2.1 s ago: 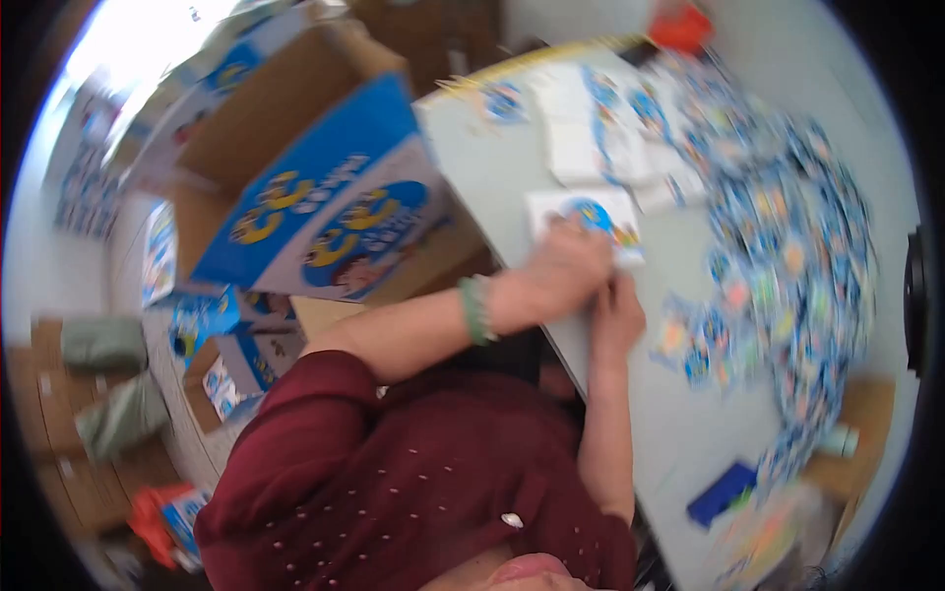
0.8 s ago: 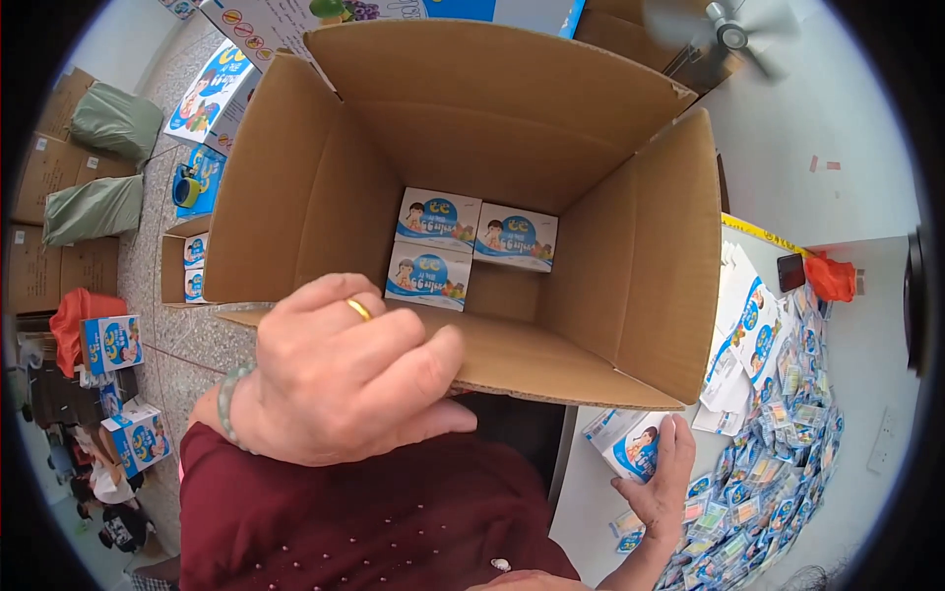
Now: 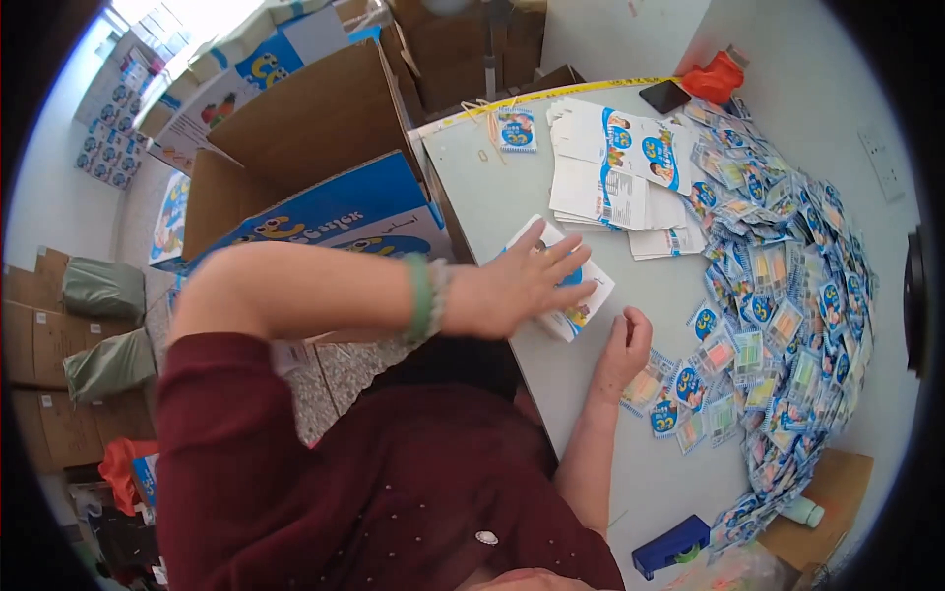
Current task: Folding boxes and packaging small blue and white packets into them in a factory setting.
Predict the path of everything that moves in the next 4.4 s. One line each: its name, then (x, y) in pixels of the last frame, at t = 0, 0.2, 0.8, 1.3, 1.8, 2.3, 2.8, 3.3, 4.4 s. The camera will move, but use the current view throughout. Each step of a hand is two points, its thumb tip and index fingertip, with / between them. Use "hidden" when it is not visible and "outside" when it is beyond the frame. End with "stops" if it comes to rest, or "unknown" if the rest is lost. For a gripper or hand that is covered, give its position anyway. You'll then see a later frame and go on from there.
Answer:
closed blue and white candy box: (561, 281) (580, 286) (308, 75) (336, 205) (349, 265) (365, 218) (409, 227) (411, 227) (424, 217)
large blue printed cardboard carton: (317, 192) (317, 192) (317, 192) (317, 192) (383, 240) (377, 224) stops
left hand: (519, 326)/(593, 287) (544, 319)/(623, 285) (382, 96)/outside (342, 226)/(381, 168) (336, 288)/(383, 250) (364, 228)/(391, 206) (413, 258)/(423, 197) (416, 247)/(438, 211) (421, 257)/(436, 210)
right hand: (623, 325)/(634, 314) (616, 324)/(624, 312) (622, 328)/(628, 316) (629, 345)/(630, 341) (635, 361)/(637, 355) stops

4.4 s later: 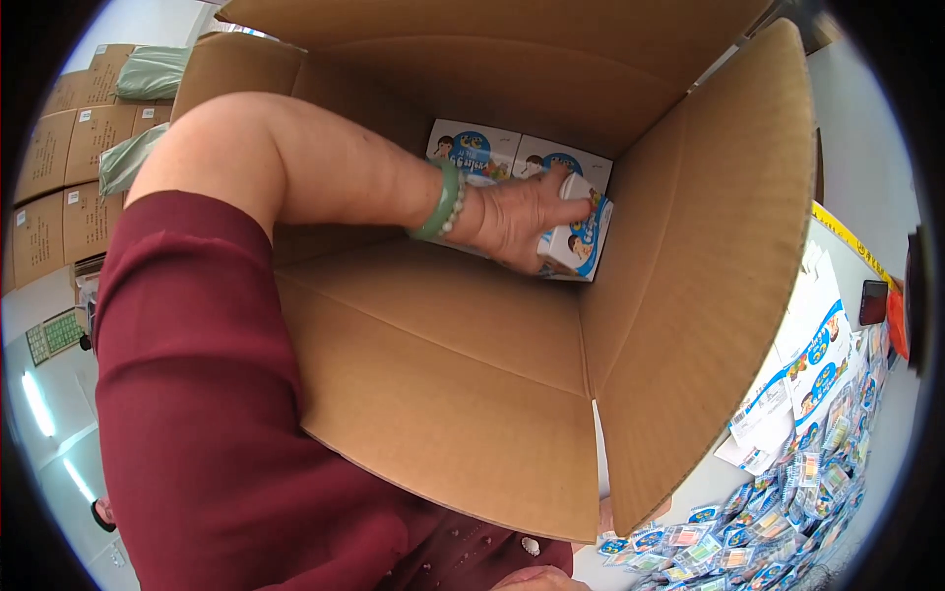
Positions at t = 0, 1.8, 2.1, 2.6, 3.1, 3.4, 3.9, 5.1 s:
closed blue and white candy box: (569, 232) (548, 253) (544, 251) (548, 250) (549, 248) (552, 246) (546, 282) hidden
large blue printed cardboard carton: (509, 259) (509, 259) (509, 259) (509, 259) (509, 259) (509, 259) (478, 172) (435, 247)
foldable printed box with open lid: (794, 369) (794, 369) (794, 369) (794, 369) (794, 369) (794, 369) (794, 369) (659, 458)
left hand: (535, 263)/(588, 214) (537, 276)/(587, 250) (534, 284)/(590, 239) (524, 282)/(576, 248) (530, 275)/(574, 254) (527, 272)/(573, 257) (586, 168)/(620, 142) (633, 500)/(670, 469)
right hand: (649, 485)/(650, 482) (653, 480)/(655, 477) (650, 476)/(652, 473) (650, 478)/(652, 475) (653, 475)/(652, 473) (651, 481)/(652, 477) (715, 419)/(748, 399) (644, 565)/(663, 569)

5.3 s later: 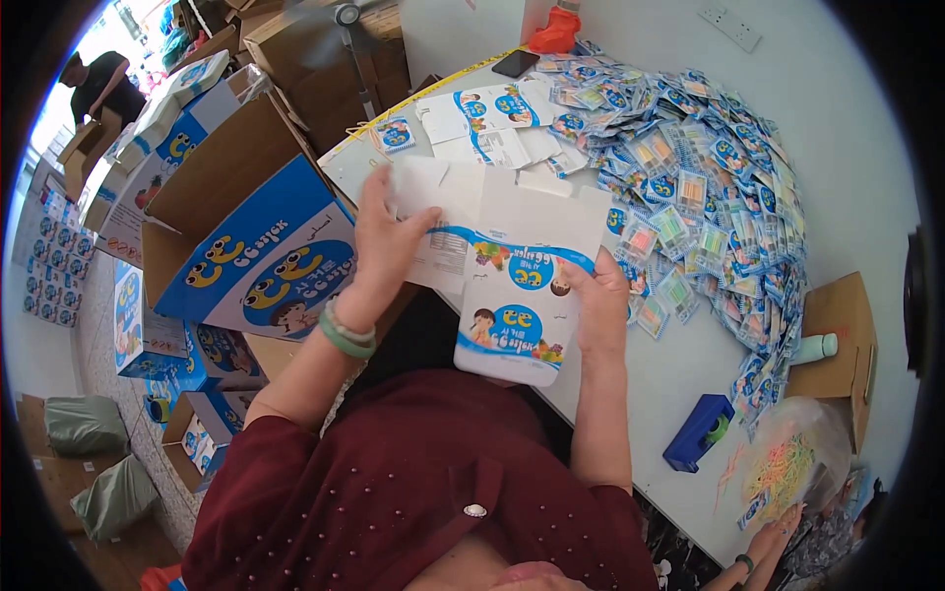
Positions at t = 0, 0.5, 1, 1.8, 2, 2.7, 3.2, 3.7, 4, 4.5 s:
foldable printed box with open lid: (502, 266) (535, 281) (539, 286) (534, 256) (532, 249) (502, 235) (512, 239) (530, 229) (526, 224) (514, 228)
left hand: (430, 215)/(416, 187) (523, 258)/(492, 245) (523, 249)/(502, 248) (476, 262)/(466, 245) (480, 251)/(472, 243) (443, 228)/(462, 185) (519, 239)/(535, 208) (556, 256)/(569, 231) (552, 249)/(561, 225) (533, 237)/(532, 218)
right hand: (561, 269)/(563, 238) (577, 294)/(591, 260) (574, 310)/(576, 280) (535, 320)/(540, 290) (536, 302)/(555, 271) (565, 281)/(580, 273) (566, 289)/(587, 291) (546, 283)/(575, 271) (543, 273)/(581, 259) (548, 267)/(558, 242)

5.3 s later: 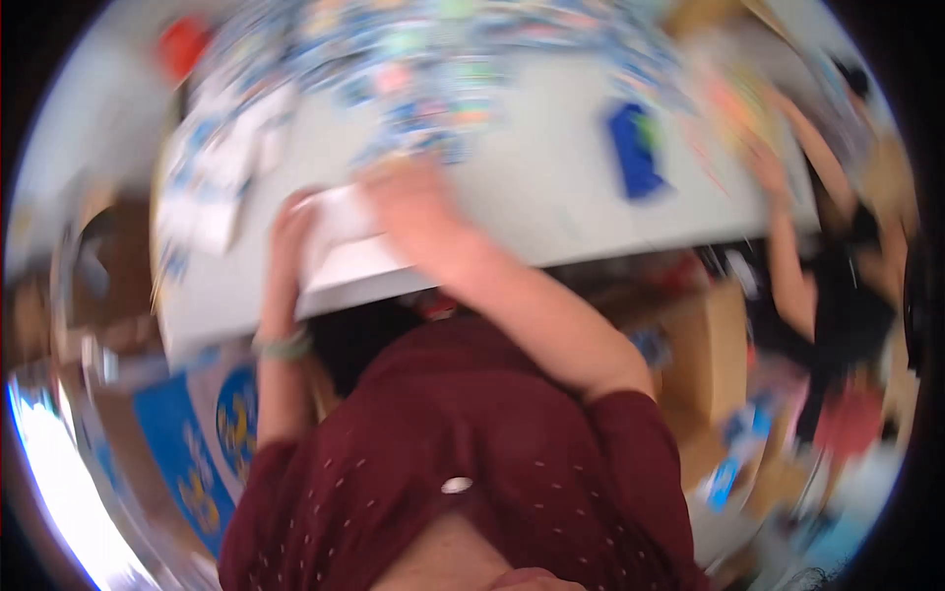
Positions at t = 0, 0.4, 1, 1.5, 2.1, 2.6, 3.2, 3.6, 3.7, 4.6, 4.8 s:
foldable printed box with open lid: (351, 239) (347, 254) (350, 269) (349, 274) (365, 319) (216, 292) (214, 273) stops
bunch of blue and white packets: hidden (332, 190) (332, 190) (332, 190) (332, 190) (332, 190) (368, 262) (379, 270) (369, 267) (360, 244) (356, 246)
blue and white candy packet: hidden (386, 129) (386, 129) (386, 129) (386, 129) (386, 129) (379, 202) (403, 179) (413, 174) (368, 243) hidden
blue and white candy packet: hidden hidden (415, 157) (415, 157) (415, 157) (415, 157) (415, 157) (415, 157) (415, 157) (391, 210) (411, 224)
left hand: (307, 213)/(317, 199) (310, 219)/(316, 211) (307, 225)/(319, 218) (308, 228)/(321, 226) (306, 287)/(329, 281) (256, 321)/(229, 312) (360, 274)/(338, 253) (378, 266)/(363, 252) (374, 267)/(363, 256) (347, 226)/(357, 215) (343, 225)/(354, 216)
right hand: (375, 206)/(369, 191) (380, 229)/(356, 185) (361, 212)/(353, 212) (378, 230)/(366, 212) (420, 275)/(409, 269) (297, 279)/(277, 279) (404, 212)/(394, 175) (416, 185)/(415, 167) (421, 181)/(426, 166) (399, 215)/(411, 198) (423, 217)/(436, 207)

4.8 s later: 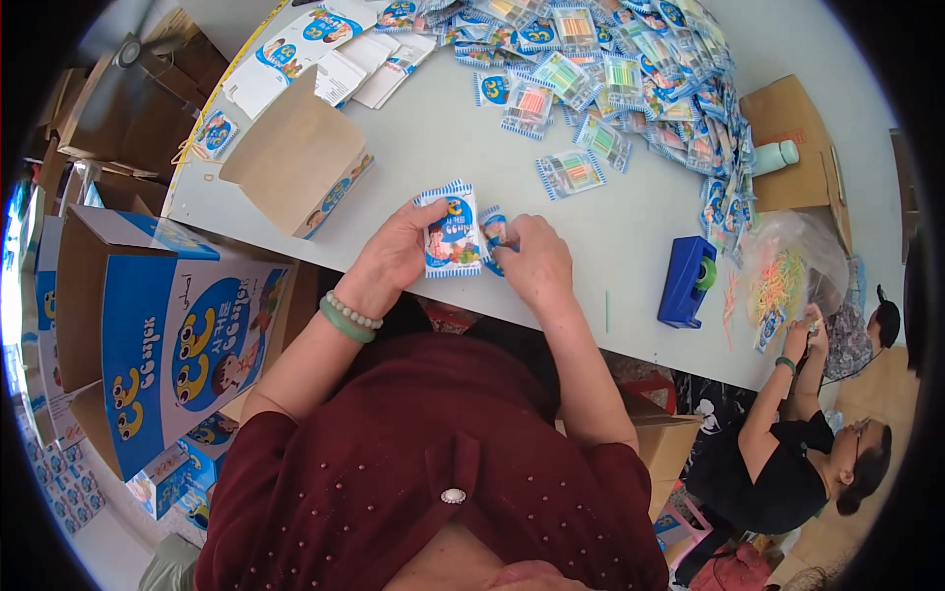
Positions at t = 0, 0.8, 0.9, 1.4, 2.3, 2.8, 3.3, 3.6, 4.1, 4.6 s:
bunch of blue and white packets: (449, 230) (469, 199) (457, 197) (429, 204) (433, 204) (442, 205) (438, 208) (434, 204) (433, 199) (426, 206)
packet of green candy sticks: (570, 173) (510, 187) (468, 187) hidden hidden hidden hidden hidden hidden hidden
packet of pink candy sticks: (529, 108) (529, 108) (529, 108) (511, 125) (504, 185) (436, 205) (430, 208) (431, 203) hidden hidden
blue and white candy packet: (493, 89) (493, 89) (493, 89) (493, 89) (493, 89) (480, 103) (528, 91) (533, 132) (430, 195) hidden
left hand: (443, 201)/(454, 199) (457, 170)/(472, 165) (456, 167)/(467, 167) (425, 179)/(440, 176) (436, 184)/(444, 177) (430, 184)/(447, 173) (433, 190)/(449, 179) (433, 181)/(447, 174) (414, 176)/(437, 173) (418, 190)/(436, 179)
right hand: (509, 240)/(524, 239) (518, 190)/(529, 170) (476, 190)/(485, 170) (508, 139)/(532, 128) (505, 190)/(529, 186) (489, 109)/(497, 91) (540, 104)/(554, 91) (527, 143)/(540, 134) (510, 138)/(524, 125) (540, 185)/(552, 165)

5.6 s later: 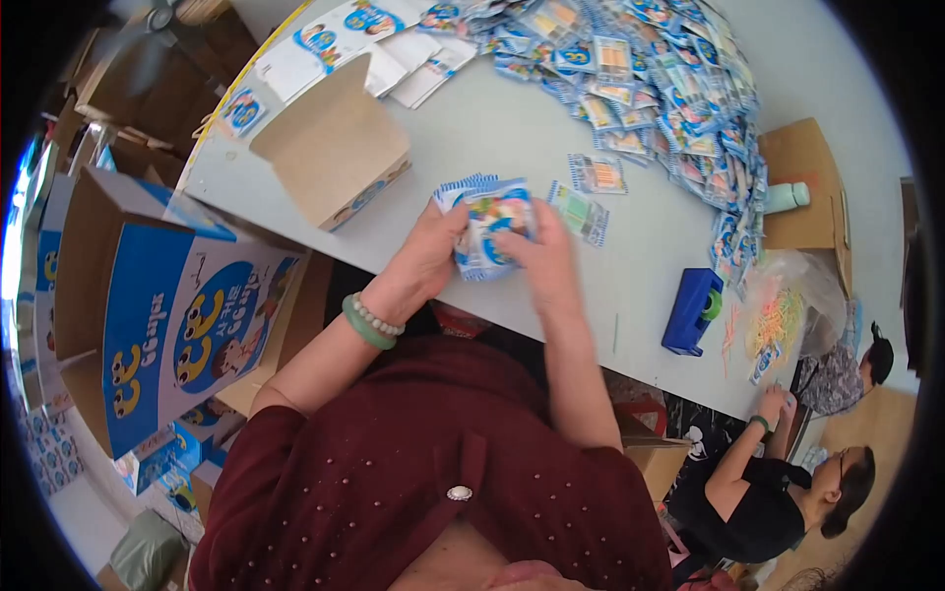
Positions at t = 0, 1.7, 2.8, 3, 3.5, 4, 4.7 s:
bunch of blue and white packets: (480, 226) (446, 225) (448, 230) (446, 231) (449, 228) (444, 223) (479, 230)
left hand: (472, 201)/(478, 189) (426, 200)/(457, 194) (444, 200)/(452, 210) (428, 203)/(449, 201) (439, 200)/(445, 212) (442, 199)/(453, 200) (484, 205)/(484, 193)
right hand: (506, 234)/(514, 208) (547, 221)/(533, 212) (601, 212)/(608, 194) (566, 282)/(577, 260) (527, 198)/(554, 181) (527, 223)/(550, 172) (477, 235)/(499, 199)

